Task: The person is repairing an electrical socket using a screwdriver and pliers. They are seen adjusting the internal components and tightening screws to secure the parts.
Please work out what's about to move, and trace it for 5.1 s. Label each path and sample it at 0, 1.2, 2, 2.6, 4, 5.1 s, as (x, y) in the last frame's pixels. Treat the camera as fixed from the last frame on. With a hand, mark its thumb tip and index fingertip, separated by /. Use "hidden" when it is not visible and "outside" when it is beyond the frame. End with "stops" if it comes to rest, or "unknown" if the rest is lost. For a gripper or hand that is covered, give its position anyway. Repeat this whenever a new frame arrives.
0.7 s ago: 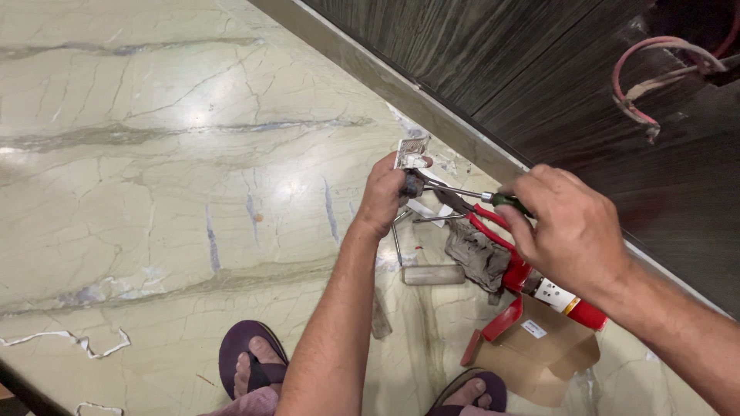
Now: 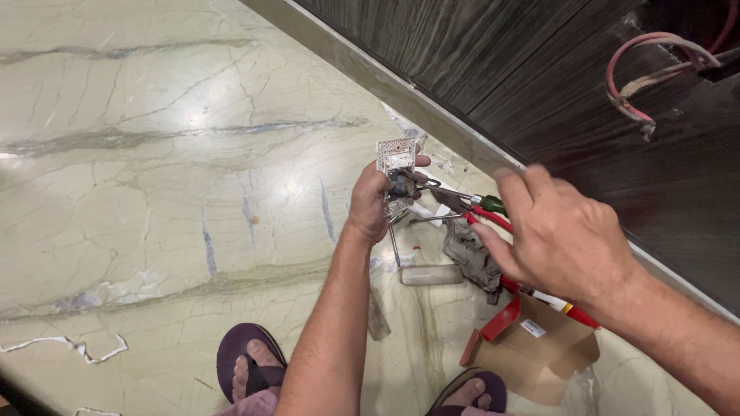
white electrical socket with black back: (398, 176) (394, 183) (420, 193) (378, 185) (373, 202) (387, 201)
dark green-handled screwdriver: (476, 200) (478, 199) (461, 189) (447, 288) (439, 322) (439, 322)
red-handled pliers: (469, 211) (469, 211) (469, 211) (469, 211) (479, 212) (495, 190)
left hand: (391, 178)/(420, 159) (381, 184)/(414, 151) (393, 197)/(441, 162) (355, 193)/(396, 154) (351, 209)/(391, 174) (364, 207)/(409, 174)
right hand: (492, 219)/(508, 194) (511, 203)/(502, 193) (456, 198)/(453, 187) (450, 296)/(447, 284) (486, 233)/(489, 227) (494, 235)/(475, 220)

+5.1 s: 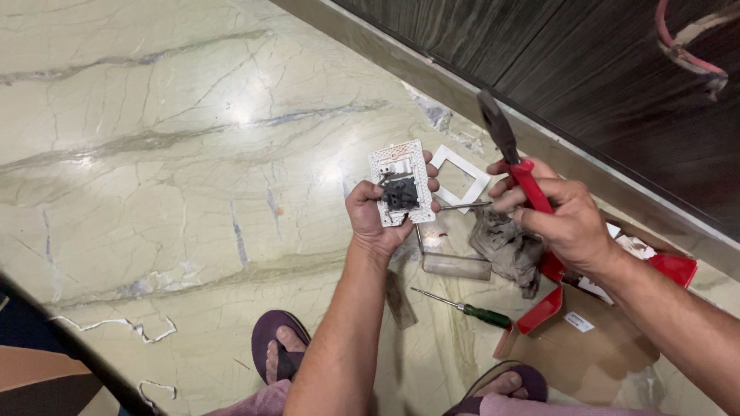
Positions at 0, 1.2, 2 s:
white electrical socket with black back: (401, 185) (356, 176) (340, 178)
red-handled pliers: (519, 169) (506, 194) (506, 194)
left hand: (376, 192)/(426, 154) (327, 163)/(364, 140) (313, 165)/(347, 143)
right hand: (520, 219)/(498, 203) (470, 233)/(466, 226) (430, 236)/(420, 231)

